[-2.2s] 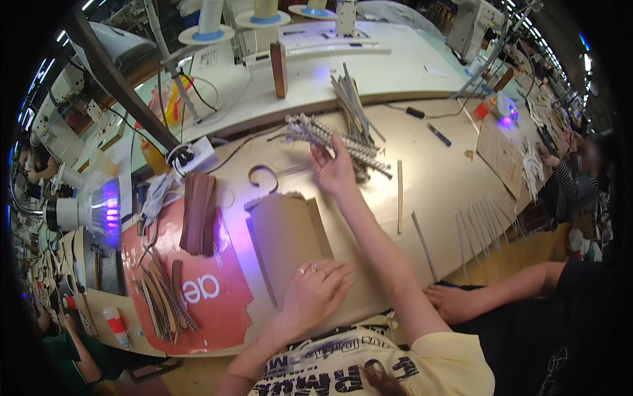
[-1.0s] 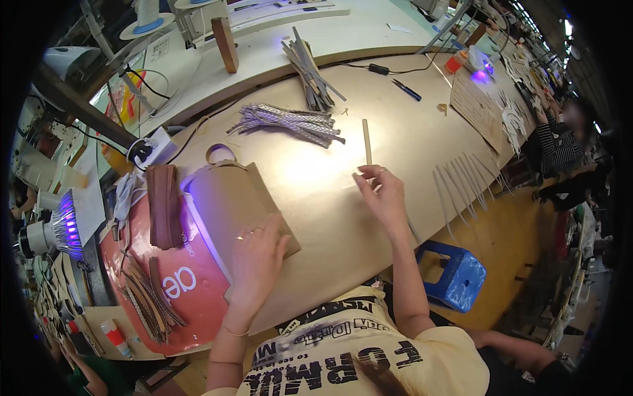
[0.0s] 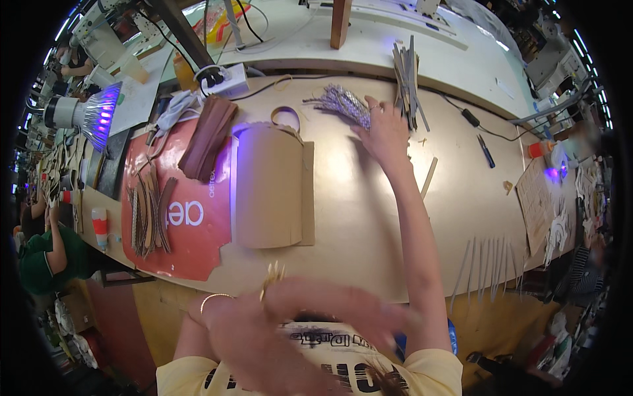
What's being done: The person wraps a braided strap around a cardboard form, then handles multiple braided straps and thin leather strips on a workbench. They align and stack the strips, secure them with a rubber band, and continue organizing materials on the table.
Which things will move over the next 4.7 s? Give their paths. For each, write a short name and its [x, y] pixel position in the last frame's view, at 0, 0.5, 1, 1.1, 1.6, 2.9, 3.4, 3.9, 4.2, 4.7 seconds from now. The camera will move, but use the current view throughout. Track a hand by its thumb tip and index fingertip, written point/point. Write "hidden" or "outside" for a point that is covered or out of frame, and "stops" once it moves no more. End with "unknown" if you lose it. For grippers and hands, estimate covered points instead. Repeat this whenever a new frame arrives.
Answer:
bundle of silver braided straps: [351, 107] [281, 100] [175, 171] [175, 172] [197, 179] [250, 264] [349, 191] [459, 181] [482, 151] [473, 159]
rubber band: hidden [324, 114] [226, 161] [225, 160] [242, 166] hidden [374, 161] [365, 159] stops
left hand: [327, 353]/[347, 357] [236, 149]/[243, 125] [213, 151]/[221, 138] [216, 153]/[225, 138] [250, 180]/[244, 144] [257, 284]/[274, 260] [372, 209]/[364, 180] [444, 237]/[430, 170] [388, 207]/[383, 172] [364, 195]/[356, 161]
right hand: [361, 129]/[371, 103] [307, 124]/[322, 96] [221, 181]/[213, 140] [224, 175]/[214, 145] [247, 172]/[228, 153] [378, 61]/[374, 82] [382, 157]/[379, 157] [441, 172]/[442, 165] [471, 153]/[480, 138] [430, 168]/[454, 166]

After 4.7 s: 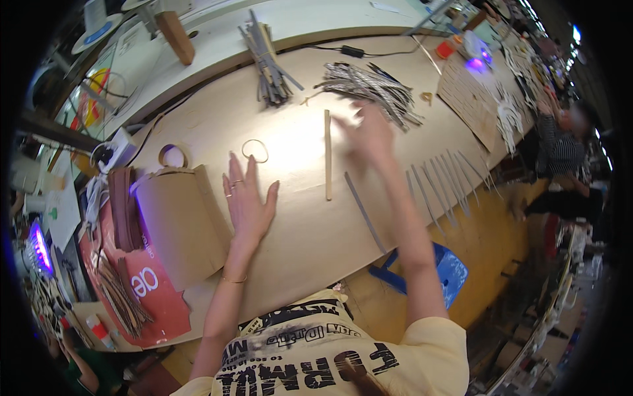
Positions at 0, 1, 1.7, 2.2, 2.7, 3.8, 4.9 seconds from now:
thin gray strip with tan backing: [327, 154] [230, 210] [255, 155] stops
thin gray strip: [412, 193] [365, 207] [349, 246] [293, 258] [236, 216] [224, 219] [316, 194]
left hand: [275, 184]/[251, 157] [214, 228]/[211, 219] [302, 230]/[307, 218] [278, 247]/[281, 236] [273, 244]/[271, 233] [270, 247]/[270, 235] [257, 179]/[270, 175]
right hand: [329, 123]/[356, 107] [377, 198]/[396, 193] [349, 230]/[366, 196] [296, 248]/[306, 210] [287, 245]/[285, 237] [286, 244]/[280, 242] [467, 247]/[458, 243]

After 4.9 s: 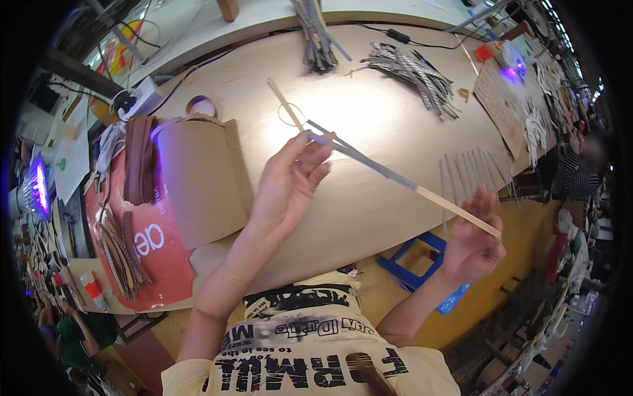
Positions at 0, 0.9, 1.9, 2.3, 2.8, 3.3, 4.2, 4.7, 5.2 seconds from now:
thin gray strip: [344, 144] [344, 144] [392, 183] [372, 200] [372, 205] [374, 206] [368, 207] [378, 193] [379, 206]
thin gray strip: [362, 159] [408, 131] [405, 140] stops
tan backing paper strip: [458, 210] [495, 251] [404, 212] [390, 217] [389, 214] [390, 213] [387, 219] [485, 240] [440, 237]
left hand: [299, 136]/[313, 134] [415, 188]/[416, 179] [377, 193]/[388, 180] [358, 207]/[366, 196] [355, 214]/[365, 201] [356, 215]/[366, 201] [354, 205]/[360, 198] [288, 158]/[300, 159] [360, 203]/[368, 203]
right hand: [497, 239]/[489, 234] [511, 271]/[510, 269] [398, 202]/[395, 200] [377, 208]/[372, 202] [378, 210]/[371, 206] [382, 210]/[372, 208] [376, 214]/[371, 213] [519, 249]/[521, 247] [377, 222]/[392, 205]

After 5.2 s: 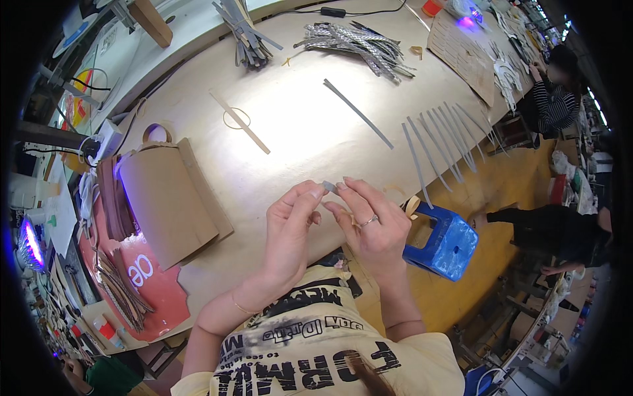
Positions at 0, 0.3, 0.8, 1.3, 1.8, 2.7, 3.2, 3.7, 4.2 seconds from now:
thin gray strip with tan backing: [239, 122] [239, 122] [239, 122] [239, 122] [272, 88] [161, 159] [198, 178] [238, 195] [236, 218]
thin gray strip: [330, 187] [386, 186] [411, 196] [402, 222] stops
tan backing paper strip: [411, 206] [401, 200] hidden hidden hidden [354, 188] [329, 198] [325, 207] [329, 198]
left hand: [312, 189]/[323, 187] [336, 191]/[339, 176] [390, 188]/[404, 174] [290, 197]/[292, 180] [288, 160]/[274, 133] [235, 190]/[224, 175] [252, 212]/[250, 194] [257, 207]/[256, 191] [242, 196]/[260, 200]
right hand: [339, 204]/[347, 183] [388, 198]/[389, 196] [416, 193]/[421, 204] [298, 164]/[309, 152] [307, 117]/[305, 120] [296, 187]/[297, 182] [274, 205]/[270, 202] [279, 204]/[273, 197] [274, 215]/[269, 198]

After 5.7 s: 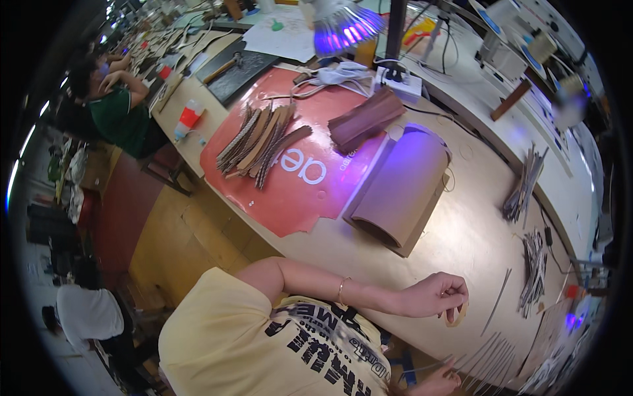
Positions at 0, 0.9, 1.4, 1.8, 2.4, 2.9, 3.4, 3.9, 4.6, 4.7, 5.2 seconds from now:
tan backing paper strip: [455, 314] [460, 211] [454, 211] hidden hidden hidden hidden hidden hidden hidden hidden
stack of brown braided straps: [277, 150] [277, 150] [277, 150] [277, 150] [277, 150] [269, 141] [280, 166] [268, 165] stops
tan-backed braided strap: hidden hidden hidden [277, 129] [307, 166] [289, 163] hidden hidden hidden hidden hidden
tan-backed braided strap: hidden hidden hidden hidden [265, 134] [265, 134] [280, 127] [280, 135] [289, 161] stops
left hand: [465, 297]/[462, 303] [442, 265]/[450, 247] [273, 146]/[267, 142] [262, 144]/[260, 145] [296, 178]/[287, 166] [283, 164]/[275, 159] [286, 152]/[280, 144] [255, 158]/[257, 150] [282, 170]/[282, 164] [286, 175]/[285, 169] [282, 178]/[285, 169]
right hand: [455, 362]/[459, 373] [479, 184]/[491, 179] [438, 149]/[439, 138] [296, 134]/[280, 113] [329, 159]/[337, 154] [309, 138]/[298, 133] [330, 163]/[321, 155] [325, 160]/[317, 156] [320, 159]/[314, 157] stops

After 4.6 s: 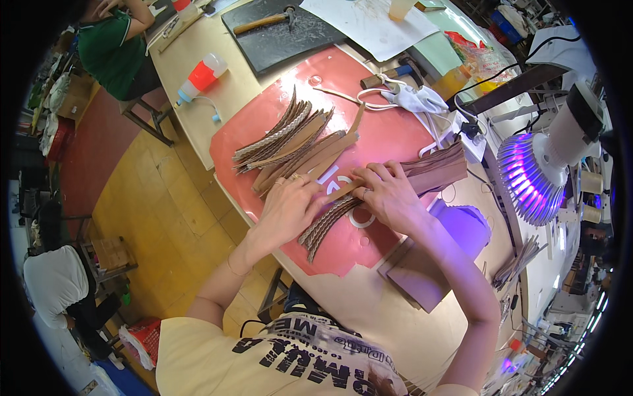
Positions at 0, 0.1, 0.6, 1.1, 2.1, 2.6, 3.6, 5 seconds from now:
bunch of tan-backed braided straps: [295, 153] [295, 153] [295, 153] [295, 153] [295, 153] [301, 143] [297, 170] [290, 166]
tan-backed braided strap: [336, 194] [335, 194] [332, 191] [330, 205] hidden hidden hidden hidden
left hand: [321, 199]/[322, 190] [324, 206]/[323, 196] [318, 206]/[322, 194] [321, 211]/[324, 196] [328, 230]/[320, 216] [309, 161]/[305, 149] [297, 152]/[321, 161] [287, 150]/[297, 150]
right hand: [368, 199]/[359, 190] [368, 200]/[358, 193] [368, 202]/[358, 192] [363, 205]/[349, 188] [363, 209]/[348, 185] [363, 204]/[347, 191] [361, 202]/[349, 192] [339, 183]/[331, 156]

